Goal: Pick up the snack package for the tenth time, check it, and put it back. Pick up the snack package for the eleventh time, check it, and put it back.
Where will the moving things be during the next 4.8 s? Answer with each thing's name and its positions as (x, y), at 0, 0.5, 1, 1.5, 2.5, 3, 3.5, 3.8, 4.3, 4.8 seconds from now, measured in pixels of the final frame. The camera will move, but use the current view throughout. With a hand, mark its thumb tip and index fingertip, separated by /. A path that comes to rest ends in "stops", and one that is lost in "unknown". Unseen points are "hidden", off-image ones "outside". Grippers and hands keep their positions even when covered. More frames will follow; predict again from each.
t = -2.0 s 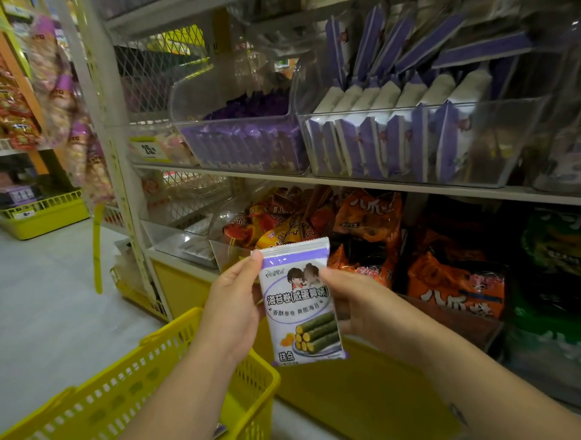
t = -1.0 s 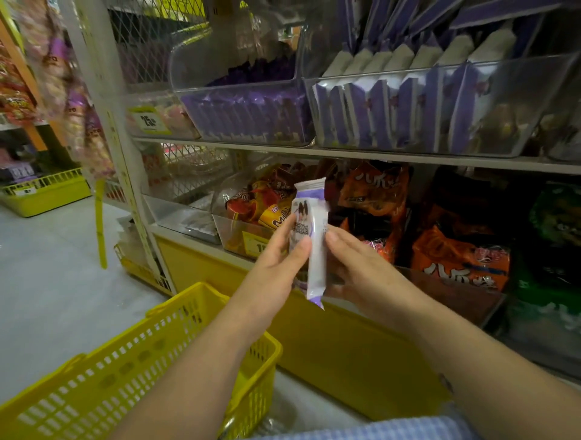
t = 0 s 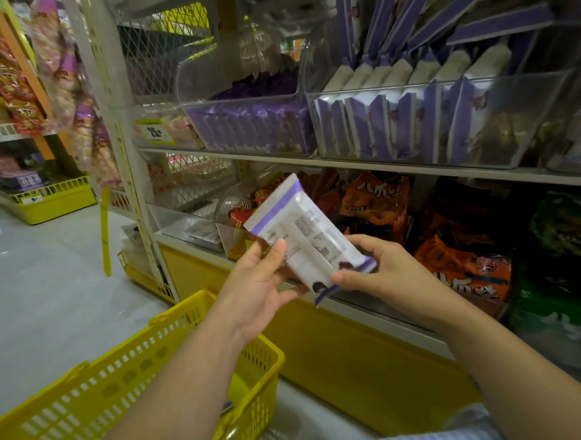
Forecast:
white and purple seaweed roll packet: (307, 239) (293, 237) (287, 248) (286, 243) (302, 257) (331, 232) (442, 77) outside (500, 56) (495, 114)
left hand: (289, 244)/(297, 228) (272, 240)/(283, 230) (279, 232)/(284, 230) (291, 248)/(279, 229) (282, 252)/(304, 247) (330, 263)/(321, 211) (452, 76)/(410, 32) outside outside (479, 53)/(468, 77)
right hand: (327, 275)/(323, 245) (335, 249)/(338, 248) (333, 252)/(319, 259) (309, 269)/(313, 277) (307, 275)/(294, 236) (346, 241)/(340, 208) (445, 172)/(456, 55) (522, 25)/outside (505, 34)/(515, 8) (514, 80)/(549, 76)

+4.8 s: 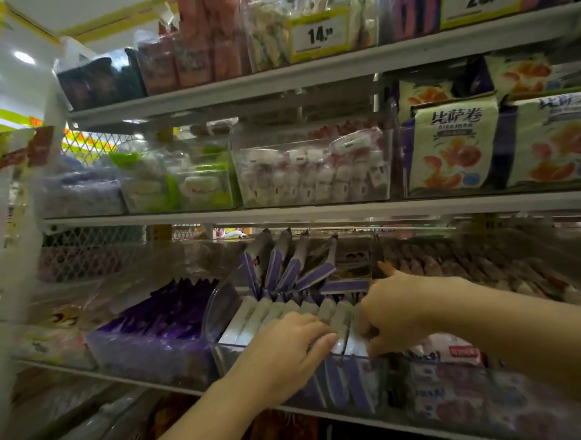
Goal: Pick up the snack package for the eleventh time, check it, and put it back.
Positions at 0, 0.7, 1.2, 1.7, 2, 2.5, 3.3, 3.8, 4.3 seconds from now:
white and purple seaweed roll packet: (318, 270) (318, 270) (345, 264) (321, 281) (235, 357) outside outside outside outside
left hand: (334, 331)/(337, 329) (306, 325)/(312, 318) (306, 325)/(314, 321) (269, 271)/(306, 294) (230, 367)/(235, 330) outside outside outside outside
right hand: (363, 348)/(385, 342) (371, 293)/(345, 272) (362, 261)/(347, 260) (340, 285)/(316, 272) outside/(228, 361) outside outside outside outside

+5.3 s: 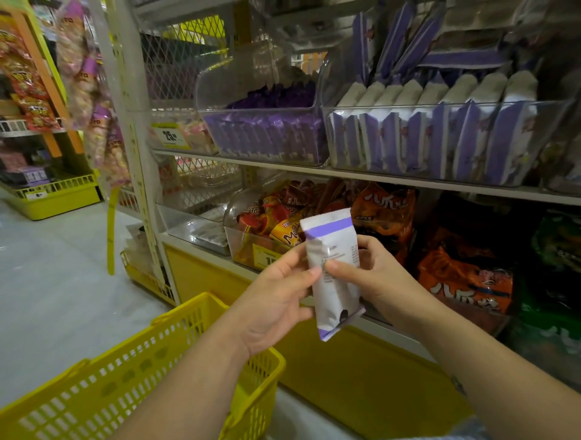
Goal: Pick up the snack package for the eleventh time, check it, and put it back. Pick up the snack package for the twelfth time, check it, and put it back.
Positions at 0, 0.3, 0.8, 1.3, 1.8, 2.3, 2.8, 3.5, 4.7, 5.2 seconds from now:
white and purple seaweed roll packet: (333, 272) (315, 260) (304, 244) (298, 241) (295, 244) (289, 237) (313, 247) (309, 250) (500, 33) outside
left hand: (323, 272)/(333, 242) (302, 253)/(303, 231) (285, 244)/(286, 227) (276, 241)/(283, 233) (286, 238)/(282, 229) (275, 227)/(271, 219) (288, 237)/(281, 231) (303, 263)/(312, 244) (502, 74)/outside outside
right hand: (323, 264)/(334, 238) (317, 260)/(334, 224) (328, 261)/(335, 212) (353, 235)/(351, 238) (336, 248)/(331, 246) (323, 271)/(311, 241) (332, 246)/(303, 240) (318, 256)/(298, 237) (477, 165)/outside outside

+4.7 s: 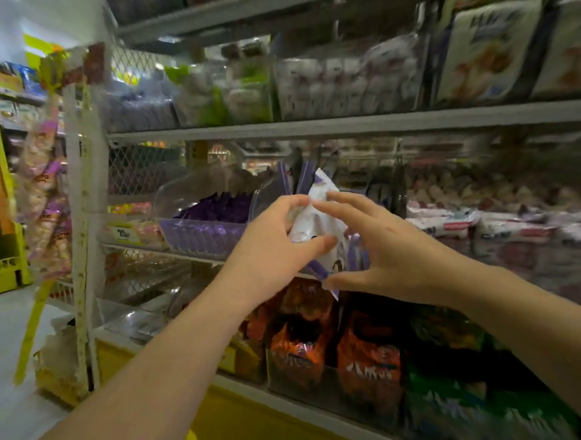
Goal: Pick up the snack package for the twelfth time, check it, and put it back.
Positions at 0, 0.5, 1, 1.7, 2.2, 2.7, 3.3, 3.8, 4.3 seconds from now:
white and purple seaweed roll packet: (322, 227) (375, 191) (385, 170) (375, 213) (375, 217) (380, 232) (379, 252) (382, 225) (382, 225)
white and purple seaweed roll packet: (289, 175) (289, 175) (289, 175) (289, 175) (289, 175) (289, 175) (289, 175) (289, 175) (304, 173)
bunch of white and purple snack packets: (322, 163) (322, 163) (322, 163) (322, 163) (322, 163) (322, 163) (322, 163) (322, 163) (326, 182)
left hand: (334, 238)/(315, 192) (379, 160)/(373, 161) (378, 227)/(390, 237) (366, 227)/(380, 228) (364, 228)/(369, 233) (376, 211)/(382, 193) (387, 232)/(395, 217) (374, 223)/(382, 219) (312, 187)/(303, 154)
right hand: (320, 293)/(303, 198) (361, 188)/(359, 170) (380, 152)/(387, 166) (360, 199)/(354, 195) (368, 206)/(361, 203) (381, 190)/(382, 197) (389, 185)/(385, 191) (368, 195)/(365, 193) (344, 205)/(333, 171)

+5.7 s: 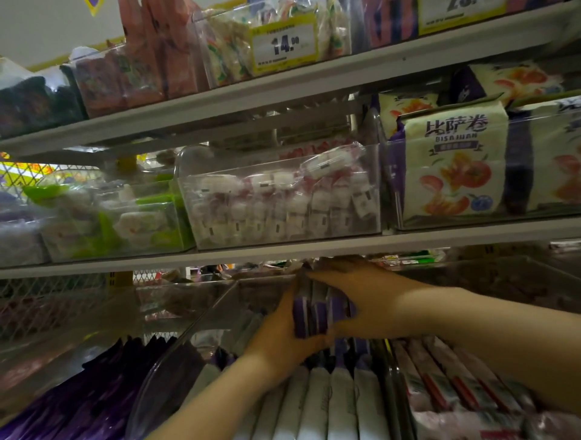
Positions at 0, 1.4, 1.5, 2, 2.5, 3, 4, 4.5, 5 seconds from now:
white and purple seaweed roll packet: (300, 307) (226, 332) (220, 332) (224, 327) (189, 329) outside outside outside outside
bunch of white and purple snack packets: (330, 307) (328, 323) (327, 323) (327, 319) (321, 341) stops
left hand: (337, 332)/(318, 277) (215, 316)/(223, 326) (212, 302)/(220, 312) (206, 311)/(220, 296) (141, 290)/(134, 303) outside outside outside outside
right hand: (319, 334)/(295, 270) (296, 332)/(296, 308) (296, 332)/(298, 308) (296, 335)/(296, 309) (273, 325)/(270, 286) outside outside outside outside

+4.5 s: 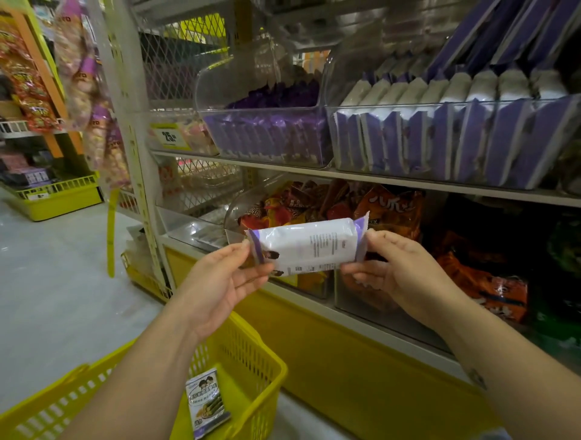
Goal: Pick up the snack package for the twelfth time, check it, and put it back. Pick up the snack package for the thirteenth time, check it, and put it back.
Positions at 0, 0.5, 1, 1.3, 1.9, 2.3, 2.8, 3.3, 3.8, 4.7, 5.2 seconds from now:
white and purple seaweed roll packet: (308, 246) (316, 256) (321, 261) (337, 268) (310, 262) (319, 275) (322, 271) (322, 277) (322, 241) outside (375, 16)
left hand: (249, 246)/(267, 247) (261, 273)/(260, 246) (267, 267)/(273, 249) (281, 272)/(287, 234) (304, 251)/(311, 240) (298, 256)/(305, 242) (325, 296)/(305, 230) (300, 266)/(305, 256) (319, 266)/(298, 205) (378, 13)/outside (347, 57)/(358, 27)
right hand: (366, 231)/(344, 241) (359, 255)/(360, 238) (367, 243)/(360, 246) (366, 238)/(353, 244) (343, 250)/(338, 236) (329, 260)/(309, 252) (321, 267)/(317, 249) (322, 273)/(309, 253) (344, 236)/(350, 202) (363, 35)/outside (355, 34)/(368, 19)

